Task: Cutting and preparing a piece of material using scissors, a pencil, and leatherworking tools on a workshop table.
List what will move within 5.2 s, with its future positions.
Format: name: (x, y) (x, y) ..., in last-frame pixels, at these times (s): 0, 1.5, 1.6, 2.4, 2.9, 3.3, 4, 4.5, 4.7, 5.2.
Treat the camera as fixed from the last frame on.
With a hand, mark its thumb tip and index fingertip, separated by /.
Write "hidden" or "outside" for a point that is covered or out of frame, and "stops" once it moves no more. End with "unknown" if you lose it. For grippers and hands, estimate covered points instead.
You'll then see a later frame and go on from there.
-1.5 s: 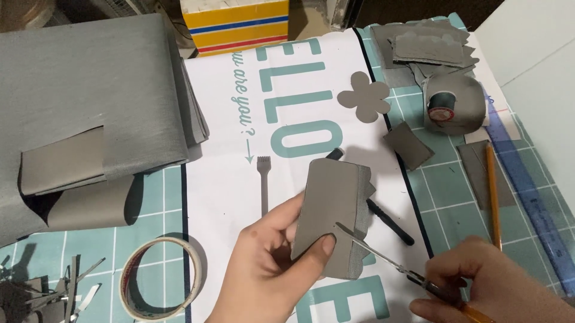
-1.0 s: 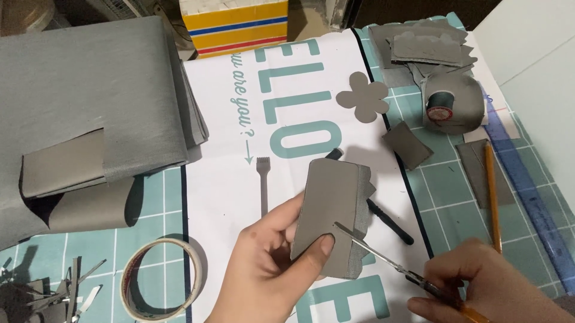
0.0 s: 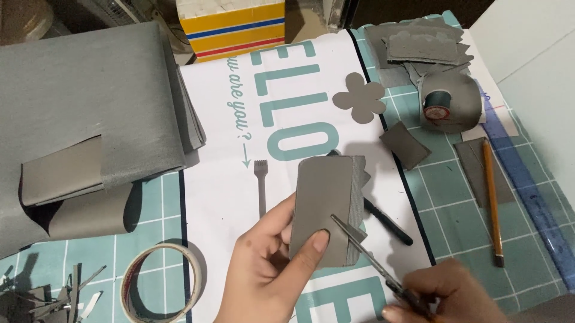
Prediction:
orange-handled scissors: (389, 281) (378, 285) (376, 285) (375, 283) (368, 284) (364, 285) (351, 288) (351, 286) (349, 285) (345, 283)
layered gray leather piece with jagged edge: (328, 211) (325, 214) (325, 213) (323, 213) (310, 224) (312, 229) (310, 223) (313, 227) (315, 225) (317, 222)
left hand: (325, 234)/(325, 184) (313, 220)/(285, 260) (313, 219)/(292, 257) (313, 221)/(285, 260) (296, 213)/(294, 217) (298, 216)/(292, 229) (291, 210)/(285, 229) (293, 218)/(291, 228) (292, 217)/(291, 232) (292, 223)/(288, 236)
right hand: (380, 310)/(419, 322) (361, 313)/(382, 322) (357, 311)/outside (355, 311)/(396, 316) (355, 314)/(403, 319) (355, 317)/(401, 321) (346, 319)/(343, 307) (341, 318)/(341, 305) (342, 308)/(343, 295) (335, 318)/(332, 293)

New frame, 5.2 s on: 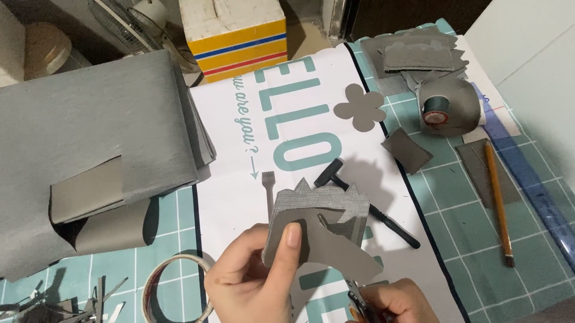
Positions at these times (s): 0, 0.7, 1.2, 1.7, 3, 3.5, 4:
orange-handled scissors: (352, 287) (349, 285) (344, 283) (406, 239) (443, 211) stops
layered gray leather piece with jagged edge: (319, 228) (321, 223) (321, 221) (300, 221) (365, 249) (369, 255) (361, 245)
left hand: (296, 229)/(293, 242) (299, 228)/(299, 239) (297, 226)/(297, 237) (270, 220)/(274, 226) (358, 265)/(325, 192) (367, 269)/(334, 192) (354, 255)/(326, 189)
right hand: outside/(343, 299) (338, 316)/(345, 311) (328, 313)/(338, 311) (400, 267)/(391, 241) (412, 258)/(403, 242) (404, 269)/(395, 260) (396, 247)/(391, 250)

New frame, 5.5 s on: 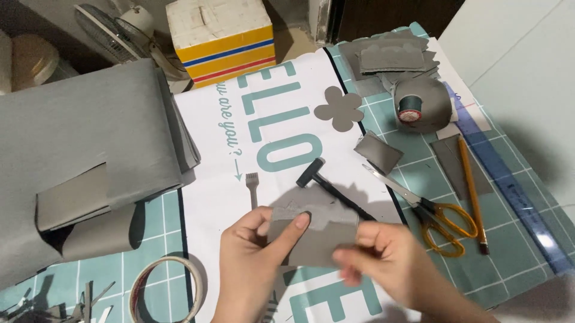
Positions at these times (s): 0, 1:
left hand: (304, 218)/(297, 228) (358, 303)/(352, 291)
right hand: (337, 257)/(341, 264) (349, 280)/(352, 276)

